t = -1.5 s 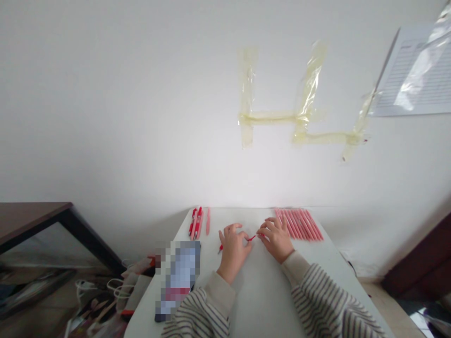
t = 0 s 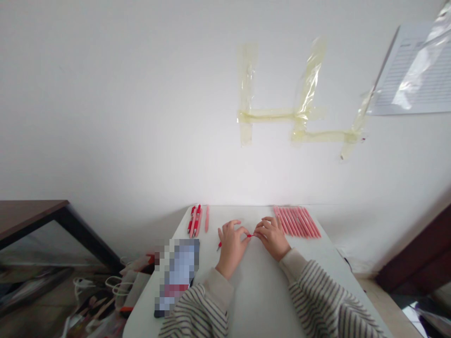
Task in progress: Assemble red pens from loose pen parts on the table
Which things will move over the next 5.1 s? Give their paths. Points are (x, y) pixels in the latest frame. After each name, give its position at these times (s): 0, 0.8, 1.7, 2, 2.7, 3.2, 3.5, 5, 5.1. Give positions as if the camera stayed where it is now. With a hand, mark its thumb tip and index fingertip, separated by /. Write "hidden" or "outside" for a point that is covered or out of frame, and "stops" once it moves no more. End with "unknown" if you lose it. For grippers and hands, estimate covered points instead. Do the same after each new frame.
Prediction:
red pen top with clip: (257, 233) (256, 232) (260, 233) (260, 232) (262, 226) (261, 226) (261, 227) (262, 223) (262, 223)
small red pen plunger: (250, 236) (249, 234) (240, 230) (239, 230) (242, 229) (246, 230) (246, 231) hidden hidden
left hand: (248, 239)/(249, 236) (249, 236)/(250, 234) (240, 233)/(241, 230) (239, 232)/(240, 229) (242, 232)/(243, 230) (246, 233)/(246, 230) (246, 234)/(246, 231) (246, 239)/(246, 238) (246, 239)/(246, 238)
right hand: (255, 232)/(254, 234) (255, 232)/(252, 231) (263, 232)/(257, 230) (261, 233)/(258, 231) (264, 226)/(260, 224) stops

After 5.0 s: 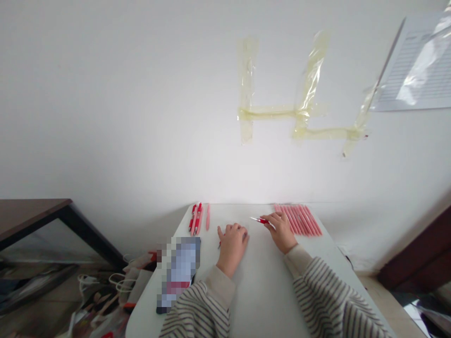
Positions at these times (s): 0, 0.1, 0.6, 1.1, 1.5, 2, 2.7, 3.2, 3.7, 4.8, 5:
left hand: (247, 237)/(248, 236) (247, 237)/(248, 236) (247, 237)/(248, 236) (247, 237)/(247, 236) (247, 237)/(248, 236) (247, 237)/(248, 236) (247, 237)/(248, 236) (245, 237)/(246, 234) (232, 234)/(232, 228) stops

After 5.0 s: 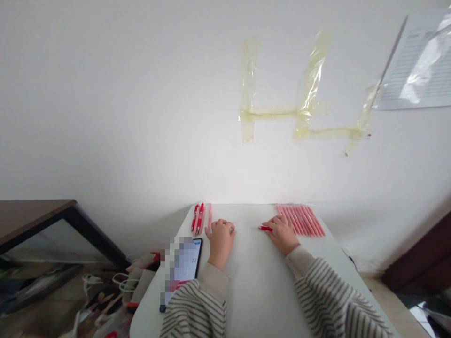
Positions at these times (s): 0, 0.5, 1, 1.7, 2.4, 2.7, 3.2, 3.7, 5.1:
clear pen barrel with red grip: hidden hidden hidden (223, 241) (229, 236) (242, 229) (254, 228) (254, 230) (250, 235)
left hand: (233, 233)/(234, 229) (232, 234)/(233, 230) (229, 236)/(231, 233) (219, 248)/(221, 245) (216, 242)/(217, 240) (226, 236)/(228, 234) (240, 235)/(242, 231) (242, 236)/(243, 233) (245, 240)/(246, 237)
right hand: (267, 230)/(262, 225) (265, 230)/(260, 225) (250, 230)/(244, 224) (229, 237)/(221, 235) (235, 231)/(230, 232) (249, 225)/(245, 225) (261, 226)/(258, 226) (260, 228)/(257, 227) (257, 231)/(252, 232)

